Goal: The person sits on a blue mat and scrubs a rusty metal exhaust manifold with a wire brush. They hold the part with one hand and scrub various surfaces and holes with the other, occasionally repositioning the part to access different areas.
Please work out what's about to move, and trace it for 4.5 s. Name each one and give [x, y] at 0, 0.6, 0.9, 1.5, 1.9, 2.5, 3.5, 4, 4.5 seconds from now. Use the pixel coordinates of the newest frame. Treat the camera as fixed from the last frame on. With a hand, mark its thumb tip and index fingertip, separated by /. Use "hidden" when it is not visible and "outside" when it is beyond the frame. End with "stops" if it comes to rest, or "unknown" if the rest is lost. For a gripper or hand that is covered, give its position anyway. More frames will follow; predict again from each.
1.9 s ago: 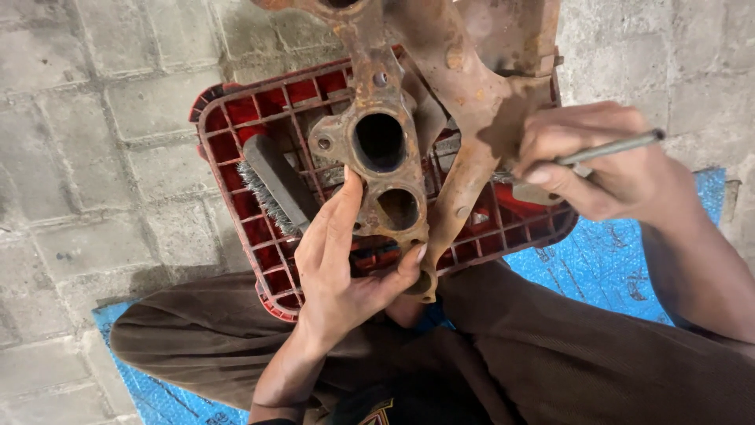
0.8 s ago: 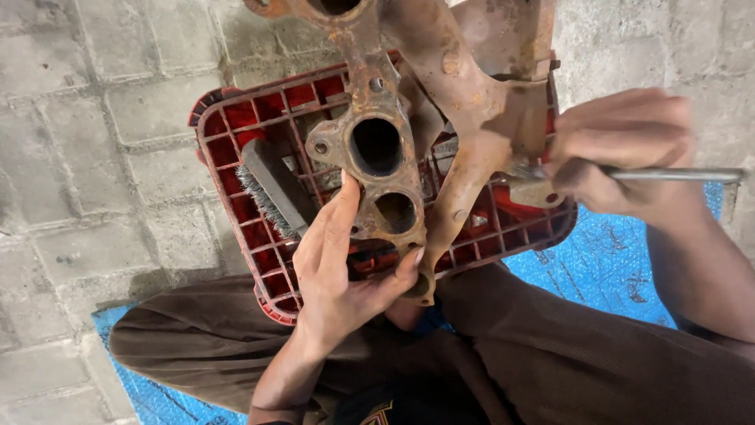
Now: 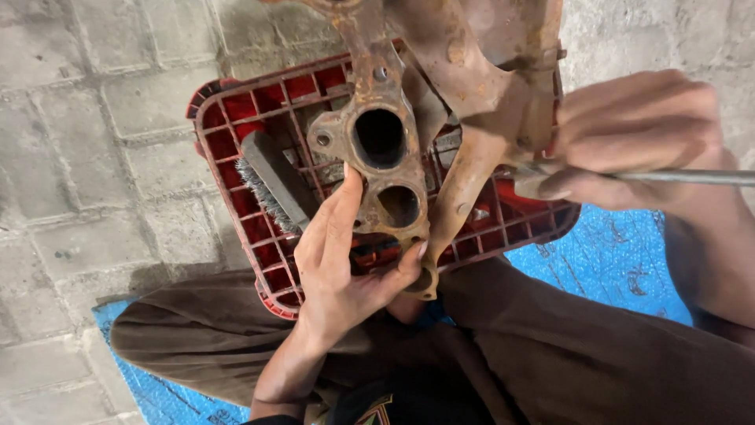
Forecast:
small thin-handled wire brush: [637, 176] [614, 171] [656, 173] [629, 178] [649, 175] [627, 174] [627, 177] [621, 187] [624, 180]
right hand: [534, 187]/[557, 200] [526, 181]/[573, 198] [553, 182]/[560, 196] [544, 171]/[573, 188] [536, 158]/[575, 184] [529, 162]/[568, 185] [529, 156]/[590, 197] [523, 163]/[574, 197] [529, 164]/[575, 196]

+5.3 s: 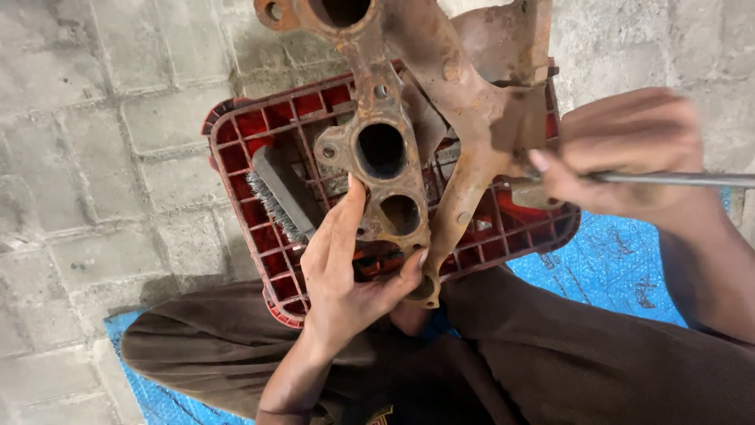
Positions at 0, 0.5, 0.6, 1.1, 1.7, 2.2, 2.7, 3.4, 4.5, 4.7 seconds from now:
small thin-handled wire brush: [637, 178] [631, 178] [608, 178] [603, 188] [642, 166] [650, 167] [627, 175] [650, 181] [652, 191] [629, 197]
left hand: [419, 250]/[354, 188] [418, 249]/[351, 187] [418, 248]/[351, 187] [419, 251]/[354, 189] [417, 249]/[350, 187] [417, 252]/[349, 187] [414, 251]/[349, 188] [418, 255]/[344, 195] [420, 248]/[399, 221] [417, 246]/[398, 220]
right hand: [520, 166]/[574, 203] [522, 165]/[575, 206] [507, 168]/[559, 204] [510, 170]/[568, 205] [537, 170]/[589, 200] [540, 171]/[605, 194] [583, 173]/[571, 182] [571, 160]/[609, 192] [594, 145]/[595, 187] [579, 160]/[582, 189]

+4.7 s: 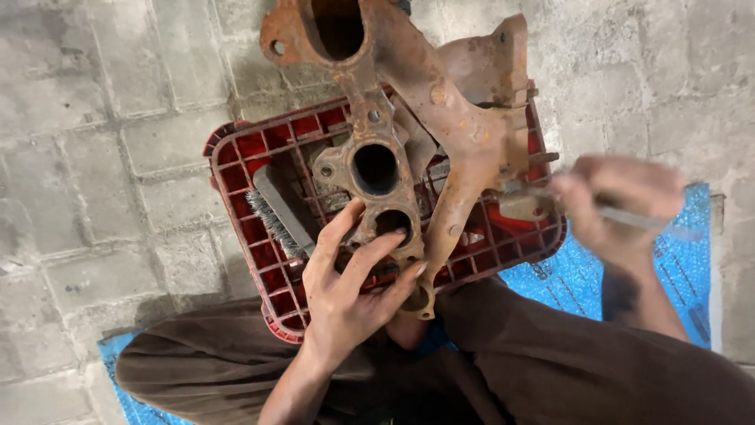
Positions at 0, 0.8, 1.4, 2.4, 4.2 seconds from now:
small thin-handled wire brush: [613, 213] [610, 216] [615, 208] [535, 210] [649, 184]
right hand: [565, 179]/[570, 205] [575, 182]/[573, 201] [576, 185]/[566, 199] [515, 194]/[508, 182] [624, 158]/[613, 181]

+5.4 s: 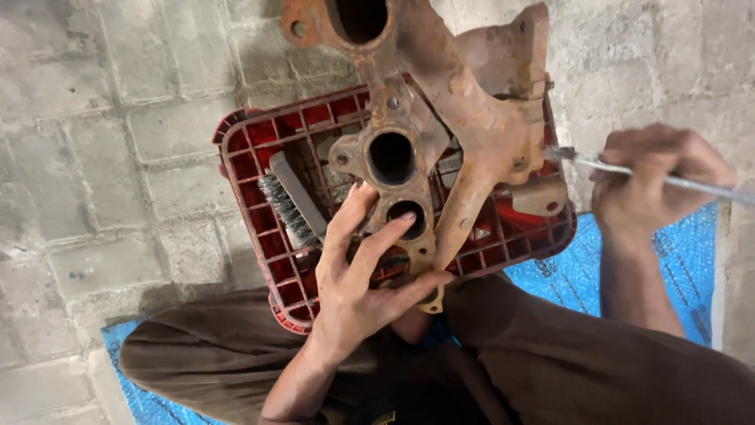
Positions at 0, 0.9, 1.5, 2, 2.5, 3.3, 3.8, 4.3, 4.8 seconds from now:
small thin-handled wire brush: [661, 178] [662, 216] [595, 201] [627, 208] [632, 216] [641, 223] [698, 189] [636, 200] [657, 207]
right hand: [657, 147]/[629, 159] [615, 164]/[595, 192] [541, 192]/[551, 207] [566, 161]/[585, 204] [561, 174]/[575, 207] [575, 193]/[568, 202] [662, 138]/[651, 174] [593, 188]/[563, 187] [596, 182]/[586, 194]

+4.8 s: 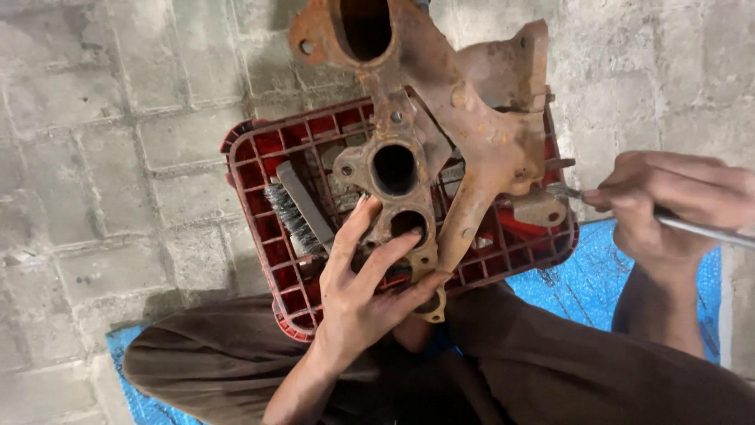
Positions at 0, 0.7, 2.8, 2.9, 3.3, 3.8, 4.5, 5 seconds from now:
small thin-handled wire brush: [663, 218] [596, 223] [637, 210] [653, 209] [645, 201] [680, 209] [620, 210] [611, 211]
right hand: [601, 193]/[591, 205] [525, 212]/[539, 220] [640, 150]/[658, 200] [571, 157]/[592, 198] [569, 155]/[592, 189] [634, 160]/[614, 178] [552, 176]/[579, 208] [543, 163]/[571, 206]

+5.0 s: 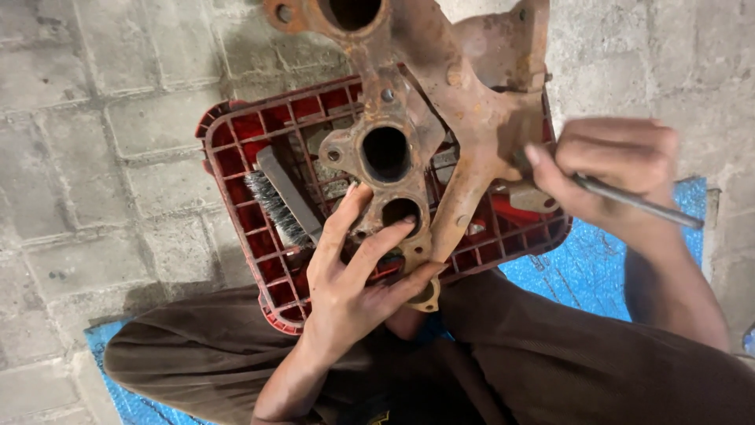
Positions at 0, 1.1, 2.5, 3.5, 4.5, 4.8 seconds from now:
rusty exhaust manifold: [457, 111] [455, 109] [451, 131] [455, 121] stops
small thin-handled wire brush: [608, 191] [619, 198] [507, 293] [529, 211] [518, 252] [520, 236]
left hand: [430, 257]/[408, 224] [431, 258]/[407, 225] [450, 294]/[411, 232] [446, 288]/[416, 225] [444, 287]/[417, 228] [450, 294]/[419, 227]
right hand: [539, 142]/[567, 187] [540, 166]/[560, 191] [486, 267]/[490, 285] [499, 230]/[496, 244] [499, 246]/[495, 253] [494, 242]/[496, 245]

